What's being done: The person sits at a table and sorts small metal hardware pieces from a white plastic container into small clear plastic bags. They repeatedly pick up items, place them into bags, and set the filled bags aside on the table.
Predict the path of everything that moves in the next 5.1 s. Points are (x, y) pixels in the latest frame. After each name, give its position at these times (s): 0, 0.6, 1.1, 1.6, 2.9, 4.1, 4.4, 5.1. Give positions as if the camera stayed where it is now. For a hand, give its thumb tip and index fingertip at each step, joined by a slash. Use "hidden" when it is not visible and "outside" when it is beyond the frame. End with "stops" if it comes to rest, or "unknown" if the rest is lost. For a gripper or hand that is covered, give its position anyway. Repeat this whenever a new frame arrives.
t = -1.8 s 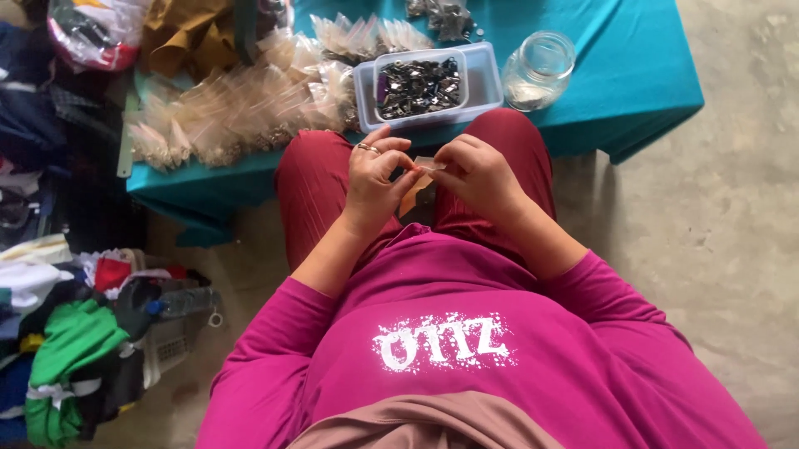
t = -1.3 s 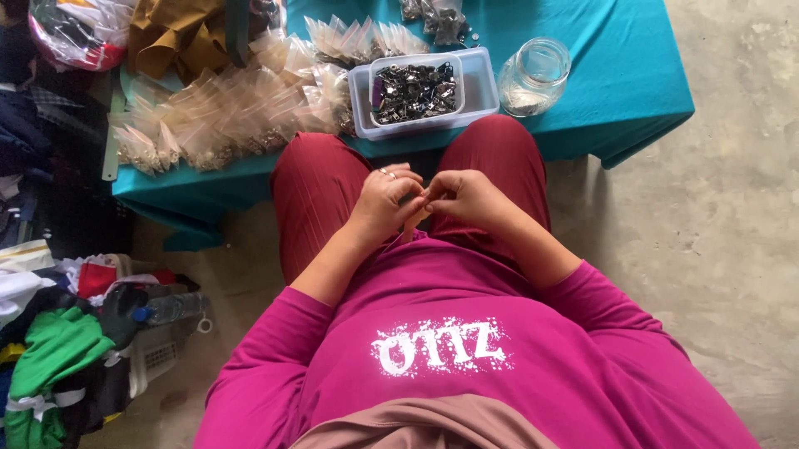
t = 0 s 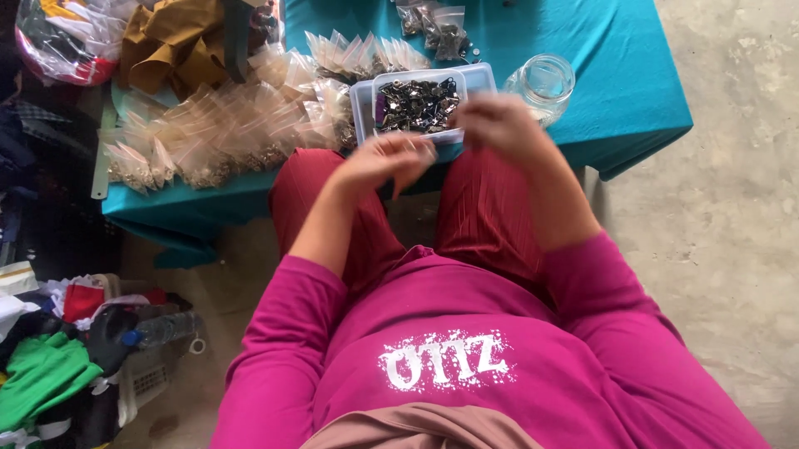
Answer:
small clear zip bag: (412, 170) (369, 108) (370, 113) stops
left hand: (421, 159)/(429, 148) (371, 92)/(362, 77) (370, 95)/(361, 80) (373, 97)/(365, 81) stops
right hand: (454, 118)/(449, 118) (415, 107)/(416, 101) (464, 66)/(472, 61) (462, 117)/(461, 114) (446, 88)/(440, 86) (432, 99)/(430, 97) (438, 119)/(433, 118) (443, 77)/(440, 84)

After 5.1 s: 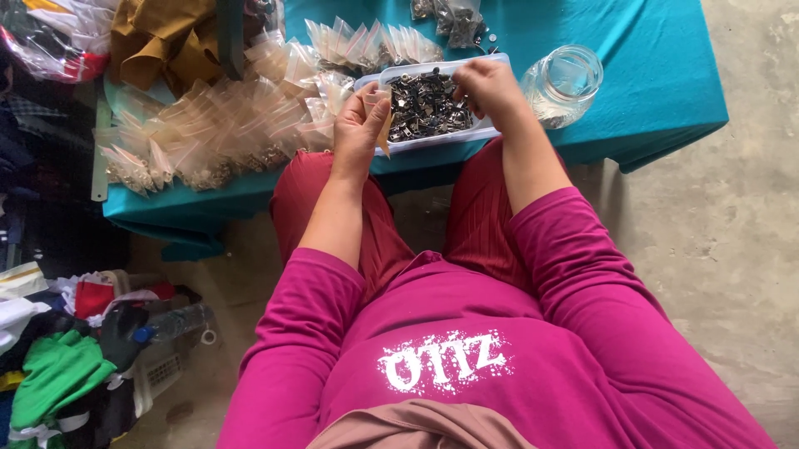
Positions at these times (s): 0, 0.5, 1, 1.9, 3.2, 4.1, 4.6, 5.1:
handful of dark metal hardware pieces: hidden hidden (488, 91) hidden hidden (467, 84) (468, 89) (466, 92)
right hand: (456, 73)/(453, 80) (438, 95)/(434, 93) (471, 62)/(472, 73) (443, 90)/(450, 104) (422, 100)/(425, 93) (483, 52)/(469, 61) (470, 54)/(455, 64) (467, 58)/(452, 67)

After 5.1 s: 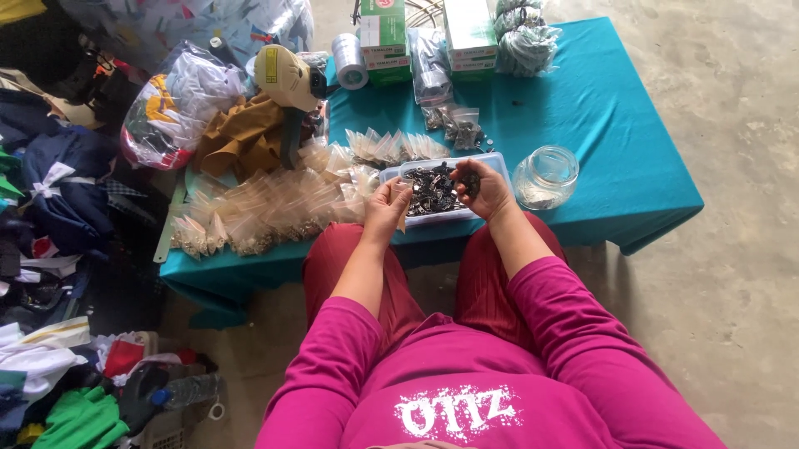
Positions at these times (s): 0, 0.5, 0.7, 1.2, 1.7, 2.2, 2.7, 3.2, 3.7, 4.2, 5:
small clear zip bag: (402, 203) (403, 203) (403, 204) (405, 134) (408, 181) (396, 200) (402, 204) stops
handful of dark metal hardware pieces: (469, 182) hidden hidden hidden hidden hidden hidden hidden hidden (487, 177) (481, 182)
left hand: (413, 189)/(401, 176) (413, 189)/(401, 176) (412, 190)/(400, 176) (416, 144)/(365, 97) (425, 180)/(396, 144) (406, 189)/(387, 169) (412, 189)/(401, 174) stops
right hand: (469, 158)/(458, 164) (452, 183)/(448, 179) (453, 193)/(450, 188) (448, 192)/(443, 172) (458, 186)/(455, 181) (456, 199)/(452, 193) (456, 205)/(458, 197) (457, 204)/(458, 201) (458, 197)/(452, 198) (479, 163)/(475, 154) (470, 166)/(472, 163)

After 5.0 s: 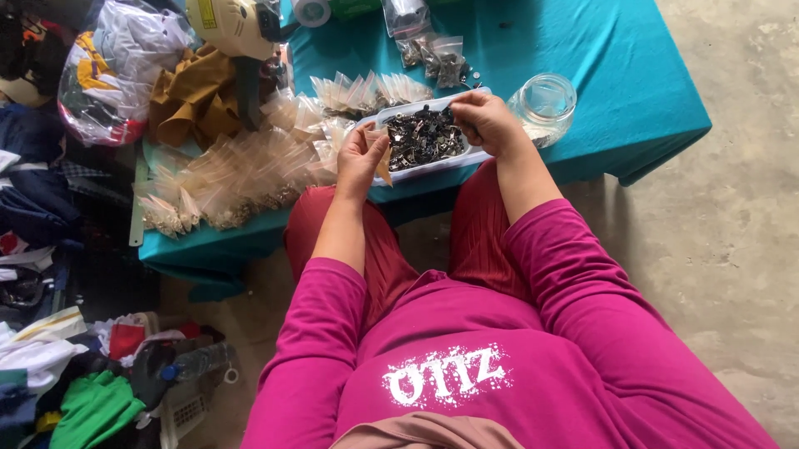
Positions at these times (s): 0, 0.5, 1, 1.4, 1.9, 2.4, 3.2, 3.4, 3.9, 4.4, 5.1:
small clear zip bag: (380, 152) (382, 151) (382, 153) (383, 154) (382, 154) (381, 154) (383, 153) (383, 152) (383, 150) (386, 141) (388, 130)
handful of dark metal hardware pieces: (464, 122) (468, 120) (471, 117) (474, 115) hidden hidden (454, 120) (452, 112) (443, 115) (435, 118) (440, 126)
left hand: (386, 136)/(372, 119) (387, 137)/(371, 118) (389, 139)/(371, 118) (389, 139)/(374, 121) (389, 139)/(371, 118) (390, 139)/(372, 119) (391, 138)/(375, 120) (392, 137)/(376, 119) (392, 138)/(378, 119) (405, 151)/(386, 121) (403, 138)/(384, 111)
right hand: (451, 105)/(453, 100) (450, 140)/(446, 138) (437, 126)/(435, 121) (464, 81)/(467, 93) (436, 123)/(428, 127) (433, 146)/(432, 141) (440, 101)/(439, 103) (442, 77)/(442, 95) (416, 119)/(410, 119) (425, 99)/(424, 104) (440, 114)/(427, 108)

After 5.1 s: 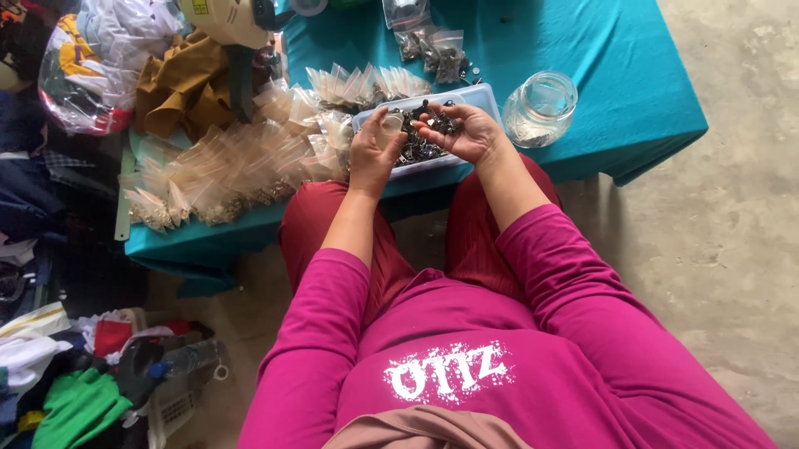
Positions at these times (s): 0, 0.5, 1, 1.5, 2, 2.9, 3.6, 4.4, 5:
handful of dark metal hardware pieces: (443, 123) (434, 130) (420, 127) (410, 123) (408, 122) hidden hidden hidden hidden
left hand: (406, 135)/(387, 107) (416, 145)/(405, 113) (415, 141)/(402, 114) (414, 136)/(400, 111) (413, 136)/(398, 108) (422, 139)/(399, 105) (412, 137)/(401, 114) stops
right hand: (444, 111)/(430, 105) (419, 112)/(416, 112) (409, 121)/(408, 112) (405, 127)/(401, 115) (402, 117)/(398, 105) (411, 119)/(412, 115) (402, 108)/(406, 98) (401, 116)/(399, 104) (395, 108)/(396, 97)

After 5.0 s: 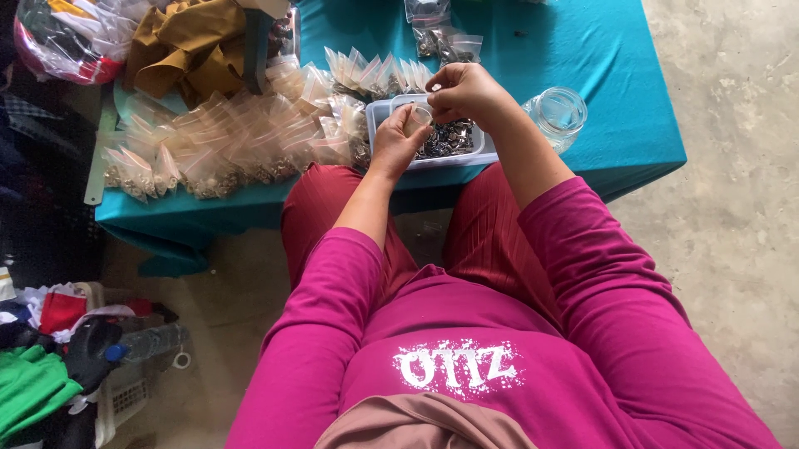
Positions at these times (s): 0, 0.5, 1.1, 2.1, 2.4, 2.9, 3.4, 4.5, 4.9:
right hand: (426, 101)/(426, 90) (441, 117)/(429, 99) (437, 109)/(405, 95) (458, 143)/(454, 144) (451, 143)/(448, 143) (446, 134)/(443, 134) (458, 123)/(450, 111) (444, 144)/(447, 137) (439, 127)/(430, 122)

